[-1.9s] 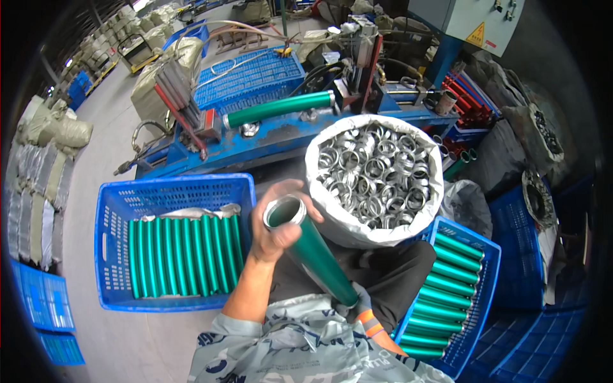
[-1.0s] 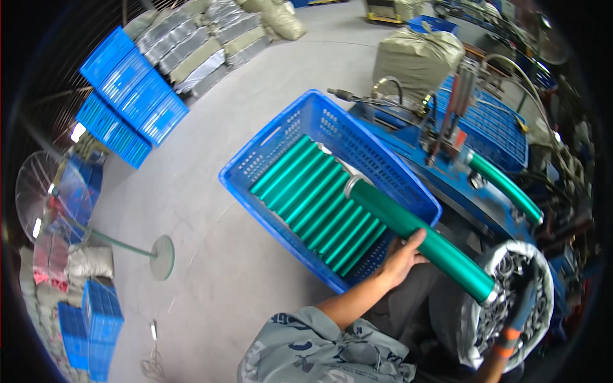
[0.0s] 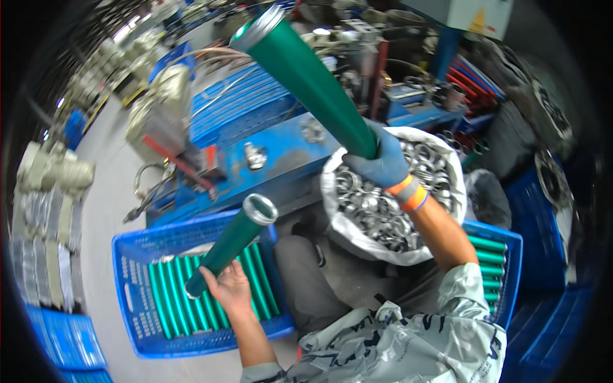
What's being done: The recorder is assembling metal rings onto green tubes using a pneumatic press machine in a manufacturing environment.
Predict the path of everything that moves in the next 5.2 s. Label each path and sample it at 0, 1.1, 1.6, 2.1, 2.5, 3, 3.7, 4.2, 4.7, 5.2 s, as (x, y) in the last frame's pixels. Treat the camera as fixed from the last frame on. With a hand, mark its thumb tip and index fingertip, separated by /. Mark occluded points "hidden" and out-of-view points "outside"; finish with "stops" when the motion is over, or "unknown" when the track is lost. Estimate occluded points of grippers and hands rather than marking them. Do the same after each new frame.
green tube with metal end rings: (228, 245) (283, 134) (289, 134) (255, 127) (286, 127) stops
green tube with metal end rings: (314, 86) (504, 228) (498, 228) (526, 272) (474, 348) (456, 326) hidden hidden hidden hidden
left hand: (199, 272)/(211, 256) (280, 128)/(283, 134) (283, 128)/(285, 138) (269, 127)/(273, 126) (290, 132)/(296, 139) (265, 161)/(267, 163) (257, 266)/(249, 265) (249, 291)/(239, 291) (208, 295)/(197, 295) (217, 288)/(200, 292)
right hand: (345, 160)/(353, 123) (477, 264)/(480, 243) (471, 266)/(479, 243) (507, 292)/(509, 285) (474, 339)/(464, 349) (448, 322)/(441, 334) (428, 233)/(437, 214) (395, 232)/(401, 225) (397, 228)/(394, 219) (397, 227)/(395, 216)

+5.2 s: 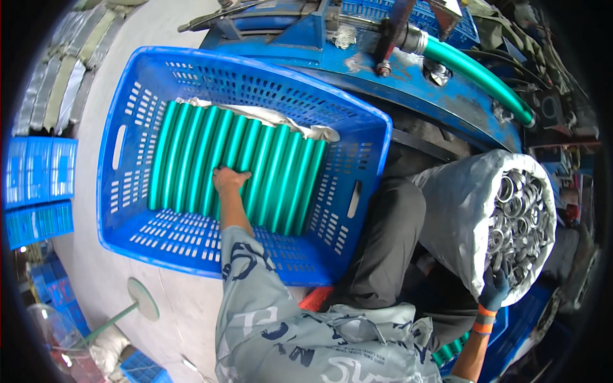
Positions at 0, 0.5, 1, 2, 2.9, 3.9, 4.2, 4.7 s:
green tube: hidden hidden (248, 163) (404, 175) (471, 300) (489, 300) (483, 282) (492, 300)
silver threaded metal ring: hidden hidden hidden (522, 287) (519, 311) hidden (493, 304) (478, 328)
left hand: (247, 175)/(220, 168) (254, 179)/(220, 166) (266, 183)/(235, 170) (394, 216)/(404, 178) (458, 313)/(495, 289) (511, 314)/(512, 273) (487, 293)/(494, 268) (483, 303)/(489, 272)
right hand: (492, 270)/(497, 259) (491, 271)/(495, 264) (496, 273)/(497, 265) (537, 298)/(529, 263) (511, 319)/(536, 286) (533, 307)/(531, 285) (516, 325)/(533, 292) (507, 329)/(525, 299)

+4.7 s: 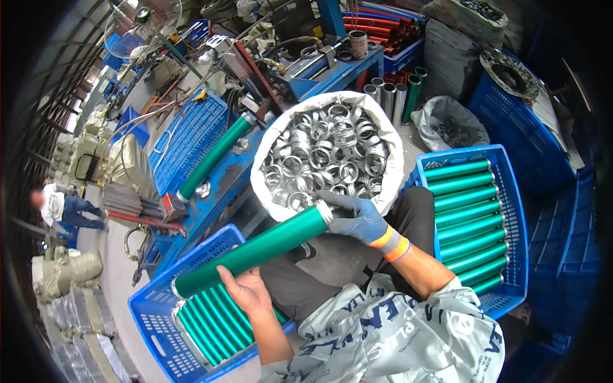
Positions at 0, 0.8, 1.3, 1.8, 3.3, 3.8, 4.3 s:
green tube with metal end rings: (215, 155) (215, 155) (195, 158) (353, 53) (498, 286) (468, 283) (465, 277)
green tube: (253, 252) (221, 244) (209, 265) (198, 162) (206, 152) stops
silver threaded metal ring: (177, 287) (189, 290) (186, 310) (166, 210) hidden hidden hidden
silver threaded metal ring: (325, 213) (253, 201) (238, 217) (241, 116) hidden hidden hidden
left hand: (218, 270)/(230, 251) (202, 270)/(209, 254) (204, 279)/(204, 270) (193, 166)/(199, 166) (248, 202)/(244, 199) (247, 204)/(242, 200) (246, 208)/(240, 205)
right hand: (329, 228)/(320, 195) (236, 139)/(238, 124) (209, 147)/(197, 136) (317, 132)/(327, 99) (491, 280)/(503, 282) (447, 288)/(458, 296) (447, 286)/(452, 286)

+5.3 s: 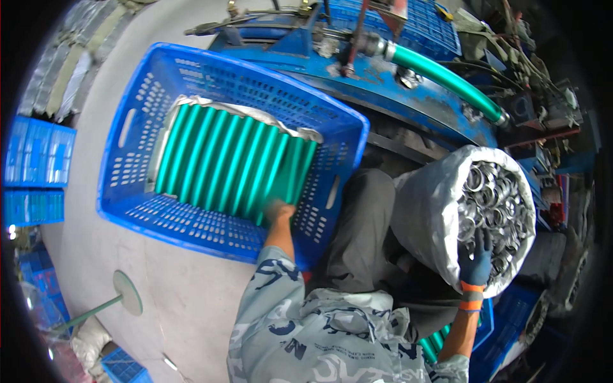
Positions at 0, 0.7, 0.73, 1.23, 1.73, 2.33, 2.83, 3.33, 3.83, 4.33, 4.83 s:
green tube: (285, 182) (410, 195) (426, 212) (488, 305) (473, 305) (462, 295) (458, 301) (467, 278) (481, 291) (481, 286) (481, 268)
silver threaded metal ring: hidden (491, 257) (491, 257) (507, 294) (500, 299) (494, 287) (419, 135) (388, 214) (375, 231) (364, 224) (355, 208)
silver threaded metal ring: hidden hidden hidden hidden hidden hidden hidden (492, 294) (494, 290) (498, 289) (504, 271)
left hand: (292, 210)/(283, 207) (390, 209)/(388, 176) (397, 221)/(402, 188) (458, 295)/(486, 270) (442, 296)/(473, 272) (437, 287)/(466, 262) (433, 242)/(432, 217) (425, 241)/(430, 222) (429, 252)/(433, 231) (420, 242)/(427, 225) (420, 229)/(423, 211)
right hand: (466, 246)/(481, 229) (487, 266)/(495, 259) (486, 264)/(494, 257) (516, 307)/(518, 270) (495, 306)/(514, 271) (485, 294)/(514, 262) (465, 261)/(480, 242) (504, 294)/(497, 273) (506, 289)/(507, 262) (493, 299)/(512, 262) (501, 275)/(516, 241)

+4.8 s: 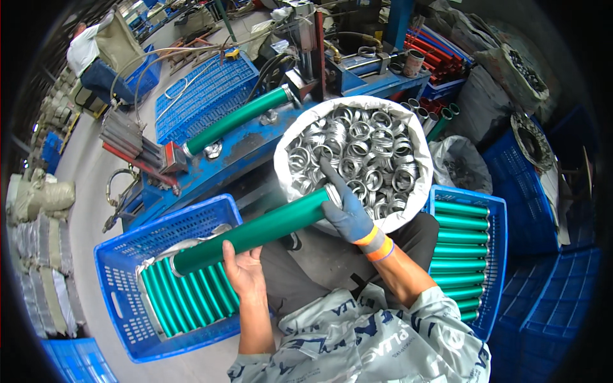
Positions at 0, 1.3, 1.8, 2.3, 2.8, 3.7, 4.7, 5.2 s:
green tube: (237, 118) (413, 40) (487, 137) (478, 152) (527, 280) (455, 332) (437, 331) (435, 337)
green tube: (255, 233) (246, 150) (234, 121) (235, 122) (231, 107) stops
silver threaded metal ring: (187, 149) hidden (520, 50) (511, 62) (521, 222) (483, 325) hidden hidden
silver threaded metal ring: (288, 93) (359, 125) (413, 218) (417, 232) (476, 319) (414, 336) (398, 333) (394, 338)
silver threaded metal ring: (173, 265) (171, 173) (181, 153) (181, 154) hidden hidden hidden hidden
silver threaded metal ring: (333, 196) (321, 121) (287, 93) (289, 94) hidden hidden hidden hidden
left hand: (225, 245)/(232, 231) (226, 154)/(228, 151) (225, 115)/(231, 125) (224, 122)/(226, 125) (218, 125)/(224, 122) (252, 141)/(246, 136) (246, 170)/(242, 166) (270, 169)/(264, 164)
right hand: (320, 206)/(324, 165) (370, 91)/(379, 69) (446, 197)/(445, 174) (453, 200)/(449, 182) (507, 291)/(517, 295) (436, 336)/(443, 333) (473, 323)/(474, 322) (468, 329)/(470, 324)

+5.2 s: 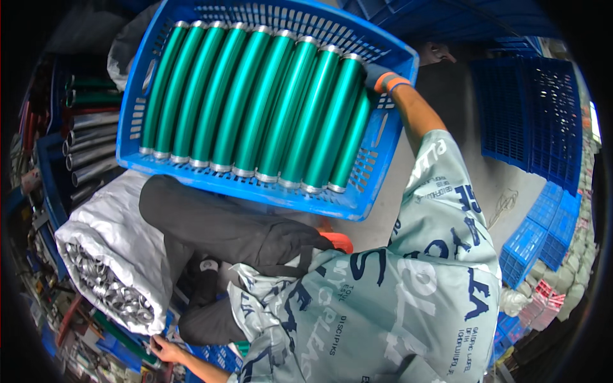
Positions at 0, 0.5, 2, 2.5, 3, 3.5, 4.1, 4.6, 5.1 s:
green tube: (354, 134) (335, 129) (342, 153) stops
green tube: (123, 337) (123, 337) (125, 361) (164, 331) (196, 318) (193, 311) (192, 303) (189, 308) (198, 329)
silver threaded metal ring: (336, 188) (321, 184) hidden hidden hidden hidden hidden hidden hidden
silver threaded metal ring: hidden hidden (90, 362) outside (174, 382) (172, 371) (164, 361) (174, 359) outside
left hand: (153, 336)/(152, 337) (157, 345)/(157, 346) (130, 375)/outside outside outside outside outside outside outside
right hand: (364, 78)/(359, 70) (340, 169)/(334, 145) (256, 173)/(250, 156) (223, 358)/(186, 343) (256, 326)/(230, 320) (225, 311)/(212, 300) (208, 280)/(230, 291) (219, 298)/(237, 296) (242, 348)/(214, 343)

